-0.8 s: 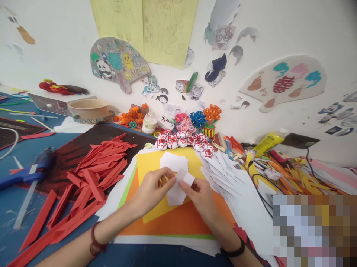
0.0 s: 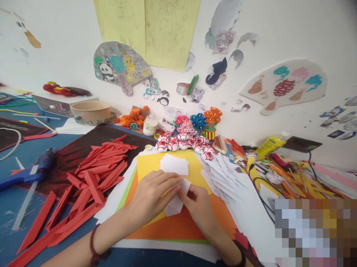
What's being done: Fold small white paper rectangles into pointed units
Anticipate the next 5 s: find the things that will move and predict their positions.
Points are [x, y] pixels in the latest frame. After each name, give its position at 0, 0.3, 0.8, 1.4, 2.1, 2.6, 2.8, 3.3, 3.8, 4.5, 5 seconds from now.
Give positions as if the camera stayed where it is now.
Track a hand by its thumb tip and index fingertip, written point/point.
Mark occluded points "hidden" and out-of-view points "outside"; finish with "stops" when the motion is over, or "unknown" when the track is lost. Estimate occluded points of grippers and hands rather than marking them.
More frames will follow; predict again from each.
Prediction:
small folded white paper: [177, 199] [177, 198] [178, 202] [179, 207] [179, 207] [182, 204] [183, 204] [186, 204] [183, 173] stops
left hand: [176, 187]/[182, 181] [175, 175]/[177, 179] [179, 183]/[176, 186] [179, 185]/[173, 188] [177, 182]/[175, 188] [179, 184]/[172, 194] [180, 188]/[173, 197] [180, 184]/[177, 189] [175, 176]/[173, 181] [178, 179]/[172, 192] [179, 180]/[176, 191]
right hand: [176, 187]/[178, 199] [178, 187]/[175, 194] [177, 190]/[175, 195] [176, 191]/[176, 200] [175, 193]/[179, 205] [177, 190]/[186, 204] [178, 192]/[183, 205] [179, 192]/[185, 204] [183, 182]/[179, 181] [187, 178]/[183, 191] [182, 183]/[180, 191]

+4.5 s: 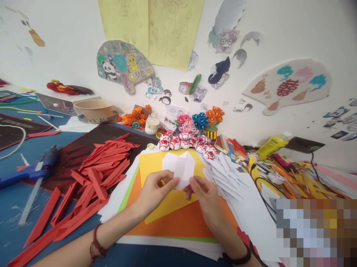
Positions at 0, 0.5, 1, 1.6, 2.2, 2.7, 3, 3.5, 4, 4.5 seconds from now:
left hand: [181, 177]/[174, 190] [181, 178]/[178, 189] [181, 179]/[175, 192] [182, 181]/[173, 192] [186, 184]/[184, 195] [189, 191]/[191, 195] [189, 190]/[193, 196] [187, 187]/[186, 195] [187, 188]/[186, 196] [187, 192]/[179, 193]
right hand: [190, 176]/[185, 188] [184, 181]/[182, 189] [185, 184]/[185, 191] [185, 186]/[184, 190] [184, 186]/[183, 191] [184, 186]/[184, 194] [185, 185]/[184, 194] [183, 185]/[180, 190] [189, 182]/[184, 197] [187, 182]/[185, 193]

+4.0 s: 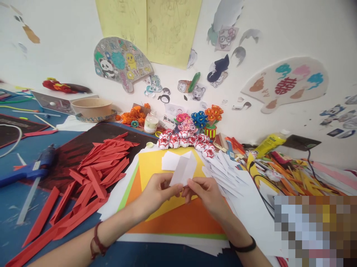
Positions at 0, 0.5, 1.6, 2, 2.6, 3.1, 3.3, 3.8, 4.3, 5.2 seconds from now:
small folded white paper: [183, 171] [187, 172] [187, 172] [186, 174] [186, 173] [185, 174] [187, 177] [187, 177] [189, 175] [188, 178]
left hand: [186, 185]/[185, 193] [186, 190]/[178, 190] [178, 177]/[174, 179] [179, 178]/[174, 184] [180, 178]/[177, 186] [177, 178]/[176, 186] [178, 179]/[177, 188] [178, 177]/[176, 193] [185, 185]/[179, 199] [178, 183]/[172, 196]
right hand: [189, 180]/[184, 195] [186, 180]/[185, 191] [182, 185]/[178, 187] [180, 187]/[176, 189] [181, 185]/[176, 186] [181, 184]/[176, 188] [180, 185]/[179, 188] [183, 184]/[182, 192] [184, 184]/[185, 192] [185, 180]/[184, 186]

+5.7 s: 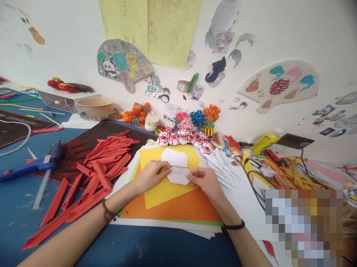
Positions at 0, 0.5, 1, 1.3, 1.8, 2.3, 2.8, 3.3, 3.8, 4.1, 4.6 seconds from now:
small folded white paper: [179, 176] [179, 182] stops
left hand: [172, 169]/[169, 175] [173, 175]/[174, 175] [173, 178]/[174, 176] [174, 174]/[177, 177] [173, 175]/[177, 177] [174, 174]/[178, 178] [169, 175]/[178, 180] [176, 180]/[174, 183] [175, 182]/[173, 181] [174, 181]/[172, 181] [163, 174]/[174, 176]
right hand: [186, 175]/[189, 177] [186, 182]/[189, 180] [186, 182]/[188, 183] [187, 180]/[187, 180] [188, 179]/[187, 179] [191, 178]/[184, 179] [193, 179]/[185, 183] [189, 181]/[186, 184] [186, 183]/[187, 188] [186, 183]/[188, 190] [197, 186]/[185, 186]

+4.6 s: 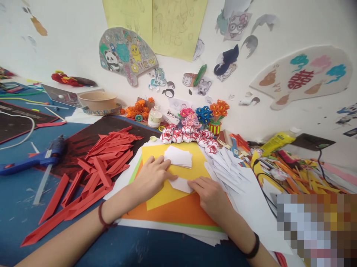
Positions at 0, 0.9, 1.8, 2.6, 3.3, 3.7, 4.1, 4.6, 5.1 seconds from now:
small folded white paper: [181, 185] [183, 186] [189, 193] [189, 195] [187, 196] [186, 196] [185, 206] [191, 178] [184, 187]
left hand: [165, 173]/[177, 176] [177, 177]/[173, 175] [182, 183]/[180, 185] [181, 181]/[178, 186] [181, 181]/[178, 187] [180, 182]/[177, 186] [184, 181]/[179, 185] [185, 183]/[178, 188] [176, 182]/[178, 182]
right hand: [201, 188]/[189, 187] [199, 186]/[189, 187] [190, 186]/[191, 192] [189, 188]/[190, 193] [189, 190]/[191, 195] [188, 190]/[187, 193] [188, 199]/[188, 201] [192, 182]/[189, 180] [192, 186]/[195, 187]

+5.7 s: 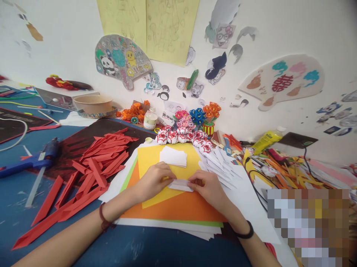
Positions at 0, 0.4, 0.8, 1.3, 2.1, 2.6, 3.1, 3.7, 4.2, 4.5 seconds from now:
left hand: [174, 177]/[177, 182] [173, 177]/[175, 182] [172, 177]/[176, 180] [173, 178]/[175, 183] [179, 183]/[175, 184] [174, 183]/[172, 186] [174, 182]/[173, 185] [173, 178]/[171, 182] [172, 177]/[168, 181] [171, 178]/[172, 182]
right hand: [188, 183]/[188, 185] [190, 184]/[188, 186] [189, 182]/[189, 185] [190, 180]/[188, 185] [192, 181]/[189, 187] [187, 183]/[183, 183] [188, 183]/[183, 183] [189, 182]/[181, 181] [192, 180]/[190, 185] [191, 181]/[188, 185]

